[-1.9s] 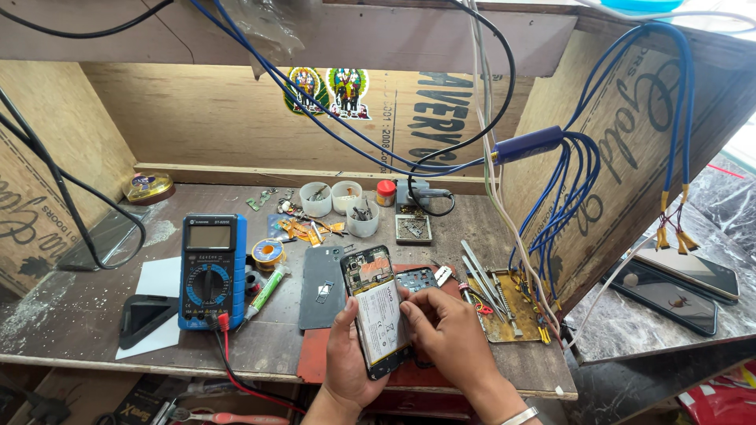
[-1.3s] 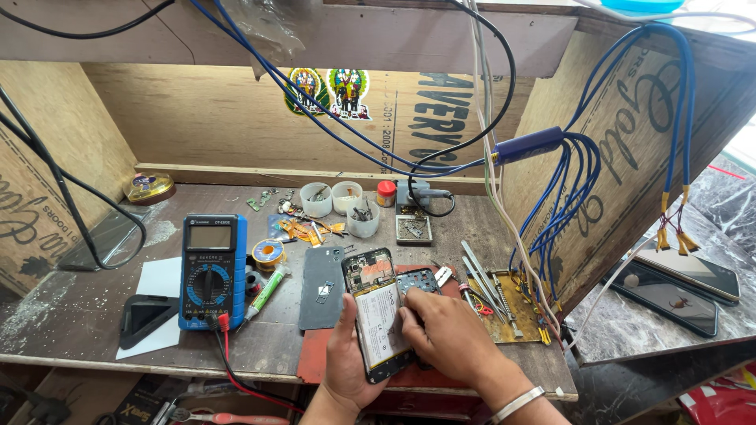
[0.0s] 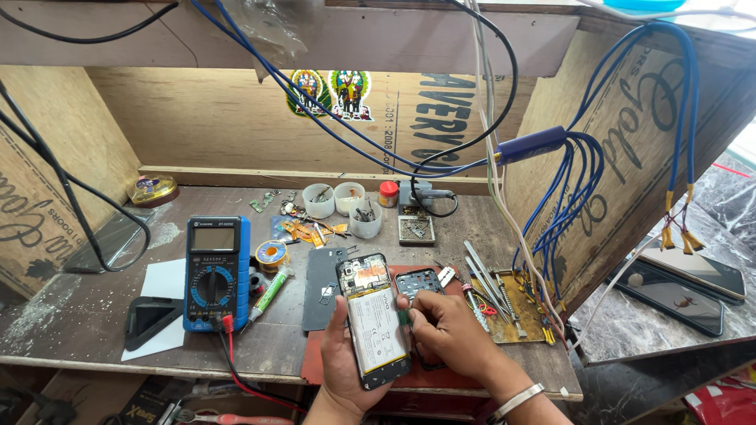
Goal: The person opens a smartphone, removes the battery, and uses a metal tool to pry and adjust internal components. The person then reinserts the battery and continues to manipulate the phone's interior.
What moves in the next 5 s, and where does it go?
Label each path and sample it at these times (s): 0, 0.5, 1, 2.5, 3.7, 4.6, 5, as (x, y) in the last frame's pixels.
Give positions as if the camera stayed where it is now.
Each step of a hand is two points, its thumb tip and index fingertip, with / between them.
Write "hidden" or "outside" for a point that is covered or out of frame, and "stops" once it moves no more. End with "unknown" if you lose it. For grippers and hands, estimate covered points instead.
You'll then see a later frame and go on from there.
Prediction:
white phone battery: (377, 329) (381, 330) (383, 336) (464, 300) (476, 324) (487, 326) (485, 327)
left hand: (334, 294)/(388, 281) (343, 294)/(399, 295) (347, 296)/(409, 304) (334, 290)/(390, 274) (337, 293)/(395, 284) (322, 292)/(388, 272) (333, 290)/(388, 276)
right hand: (412, 315)/(421, 329) (397, 325)/(410, 319) (408, 323)/(413, 338) (487, 313)/(501, 328) (488, 316)/(505, 293) (502, 315)/(512, 293) (501, 315)/(511, 294)

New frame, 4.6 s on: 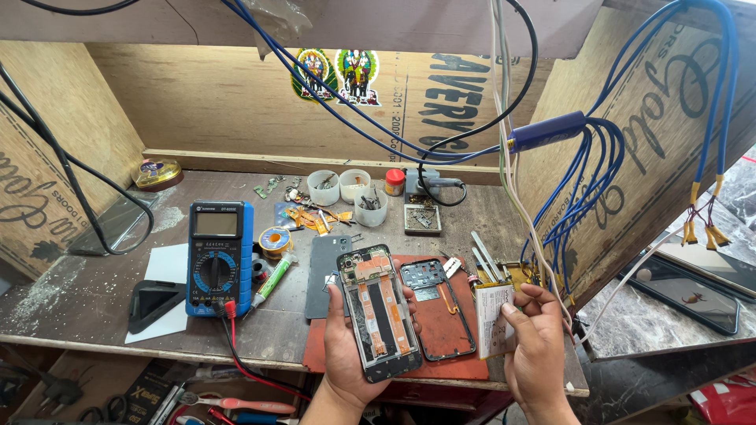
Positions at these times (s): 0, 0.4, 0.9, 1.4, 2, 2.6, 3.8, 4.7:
opened smartphone body: (379, 313) (383, 312) (384, 312) (385, 314) (397, 312) (409, 302) (404, 314) (363, 328)
white phone battery: (496, 320) (494, 321) (494, 321) (492, 323) (492, 324) (495, 310) (505, 308) (490, 310)
left hand: (327, 282)/(396, 263) (338, 280)/(396, 267) (340, 281)/(397, 275) (340, 283)/(401, 273) (371, 292)/(390, 281) (389, 310)/(395, 270) (372, 292)/(382, 276) (342, 290)/(385, 284)
right hand: (512, 309)/(523, 287) (512, 309)/(522, 287) (510, 310)/(521, 287) (507, 311)/(519, 288) (507, 311)/(518, 287) (514, 305)/(527, 288) (520, 306)/(545, 284) (492, 317)/(496, 297)

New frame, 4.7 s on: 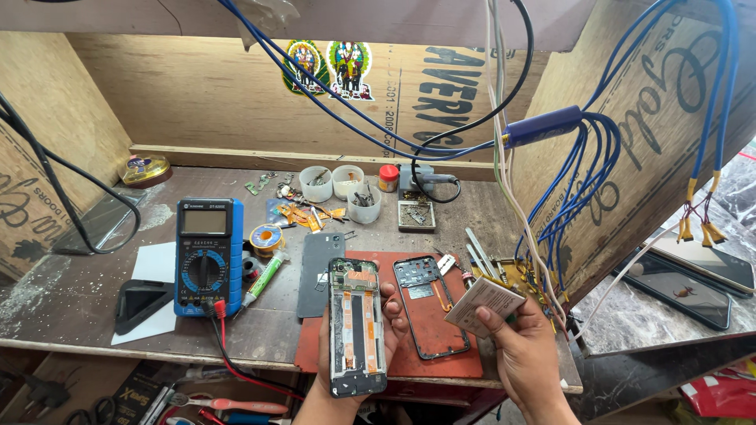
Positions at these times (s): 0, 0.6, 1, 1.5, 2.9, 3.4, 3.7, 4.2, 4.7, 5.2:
opened smartphone body: (357, 327) (353, 329) (313, 326) (327, 315) (356, 318) (361, 320) (371, 324) (373, 326) (378, 329) (357, 328)
white phone battery: (484, 307) (500, 305) (499, 312) (414, 302) (362, 330) (367, 331) (374, 336) (375, 337) (380, 341) (360, 336)
left hand: (334, 289)/(378, 283) (327, 292)/(369, 273) (266, 291)/(325, 258) (275, 283)/(348, 251) (333, 296)/(379, 279) (360, 319)/(382, 283) (367, 319)/(379, 289) (365, 319)/(384, 290) (370, 322)/(389, 292) (339, 321)/(378, 281)
right hand: (486, 313)/(490, 294) (508, 302)/(506, 284) (506, 294)/(500, 281) (423, 302)/(430, 266) (380, 314)/(380, 297) (381, 314)/(394, 302) (382, 316)/(381, 284) (383, 318)/(376, 290) (383, 320)/(382, 296) (442, 324)/(448, 302)

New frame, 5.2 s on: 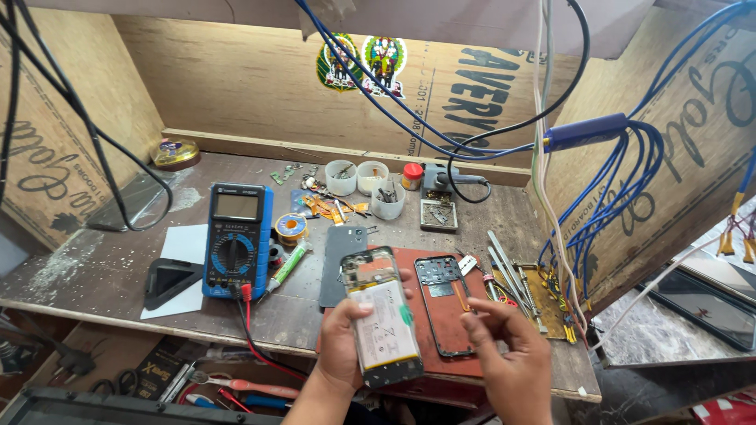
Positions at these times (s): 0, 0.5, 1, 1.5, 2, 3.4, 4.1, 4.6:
opened smartphone body: (382, 316) (346, 295) (314, 289) (386, 290) (390, 307) (385, 317) stops
white phone battery: (384, 325) (350, 302) (319, 294) (389, 297) (394, 313) (394, 319) stops
black plastic phone mid-frame: (446, 306) (446, 306) (485, 315) (527, 289) (442, 288) (372, 309) (371, 310) (383, 308)
left hand: (365, 308)/(403, 273) (329, 283)/(351, 249) (289, 267)/(320, 242) (357, 261)/(395, 250) (328, 260)/(397, 251) (347, 267)/(403, 261) stops
right hand: (465, 320)/(472, 299) (467, 338)/(472, 324) (445, 369)/(447, 344) (504, 322)/(506, 311) (518, 329)/(514, 315) (380, 325)/(380, 287) (379, 330)/(382, 297) (371, 330)/(380, 289)

